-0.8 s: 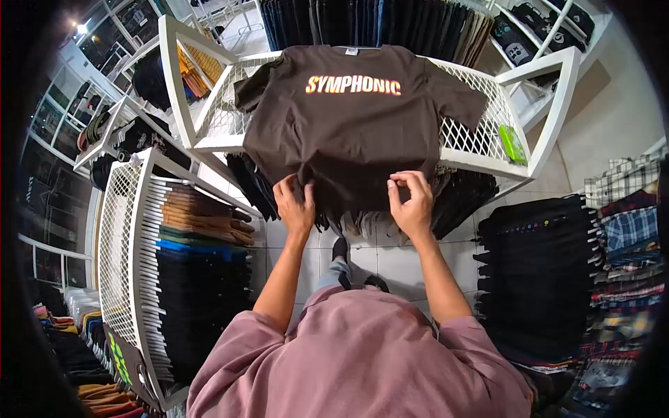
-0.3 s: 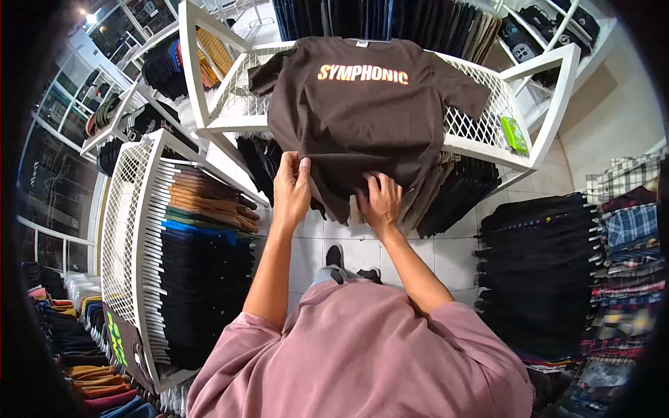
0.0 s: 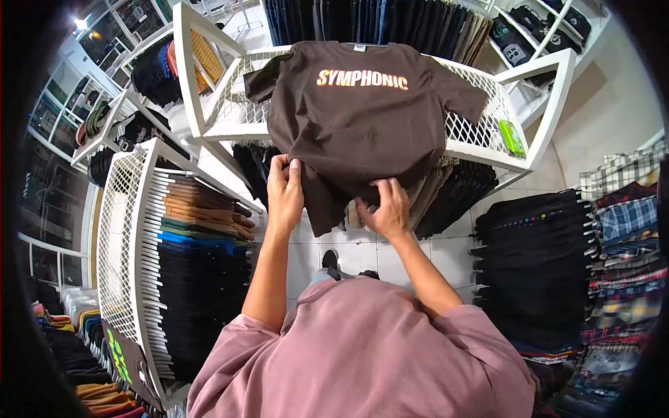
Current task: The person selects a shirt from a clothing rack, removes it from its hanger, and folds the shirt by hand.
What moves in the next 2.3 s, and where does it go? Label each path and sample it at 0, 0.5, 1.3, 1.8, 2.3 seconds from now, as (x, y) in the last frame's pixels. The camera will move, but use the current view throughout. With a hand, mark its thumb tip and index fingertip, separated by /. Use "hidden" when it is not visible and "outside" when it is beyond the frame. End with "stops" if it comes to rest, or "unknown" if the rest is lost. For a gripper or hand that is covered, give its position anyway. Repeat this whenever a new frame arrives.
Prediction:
brown SYMPHONIC t-shirt: (358, 123) (346, 122) (347, 108) (349, 101) (352, 106)
white plastic hanger: hidden hidden hidden (330, 135) (376, 173)
left hand: (295, 159)/(297, 162) (311, 178)/(292, 165) (301, 126)/(293, 95) (307, 127)/(316, 123) (310, 124)/(314, 101)
right hand: (361, 196)/(375, 186) (401, 174)/(406, 168) (397, 125)/(410, 124) (322, 130)/(340, 141) (384, 223)/(381, 192)

